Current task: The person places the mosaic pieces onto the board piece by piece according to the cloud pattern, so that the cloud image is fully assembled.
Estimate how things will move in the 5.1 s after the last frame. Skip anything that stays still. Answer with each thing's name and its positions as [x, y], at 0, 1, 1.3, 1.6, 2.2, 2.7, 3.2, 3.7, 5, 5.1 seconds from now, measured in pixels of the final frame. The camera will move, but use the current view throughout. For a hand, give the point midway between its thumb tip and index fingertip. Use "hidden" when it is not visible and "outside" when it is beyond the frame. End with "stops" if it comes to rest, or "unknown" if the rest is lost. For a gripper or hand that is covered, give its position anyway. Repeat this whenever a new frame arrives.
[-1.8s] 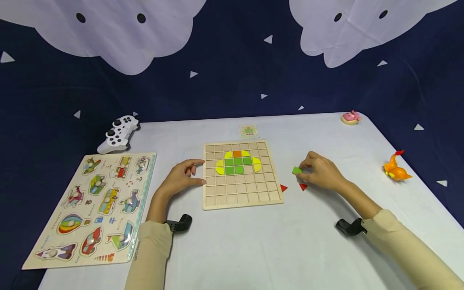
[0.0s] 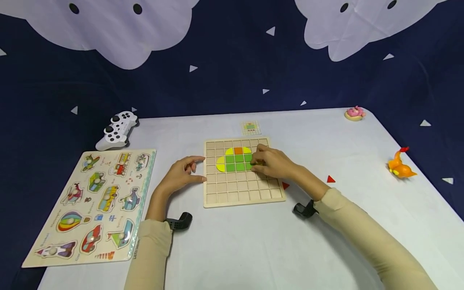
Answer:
red triangle mosaic tile: [286, 186] [286, 186] [286, 186] [287, 188] [287, 187] [278, 178] [251, 178] [236, 177] [231, 178] [231, 178]
right hand: [252, 168] [289, 184] [289, 186] [289, 188] [289, 188] [280, 180] [253, 179] [239, 179] [276, 176] [283, 177]

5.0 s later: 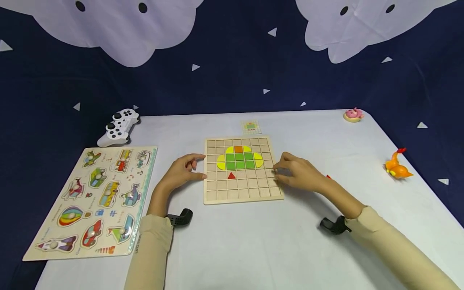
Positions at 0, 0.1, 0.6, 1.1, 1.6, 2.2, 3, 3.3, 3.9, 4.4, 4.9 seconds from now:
red triangle mosaic tile: [305, 182] [305, 182] [305, 182] [304, 183] [301, 182] [265, 175] [240, 174] stops
right hand: [275, 175] [282, 176] [303, 183] [306, 183] [303, 183] [267, 176] [241, 175] [242, 176] [283, 171] [319, 175] [330, 178]

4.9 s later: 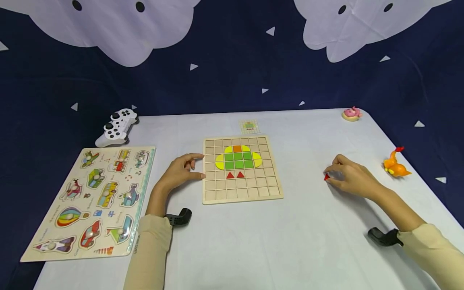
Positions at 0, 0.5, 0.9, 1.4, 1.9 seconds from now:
red triangle mosaic tile: [327, 177] [326, 177] [314, 175] [275, 171] [252, 173]
right hand: [329, 178] [329, 180] [317, 177] [277, 173] [254, 173]

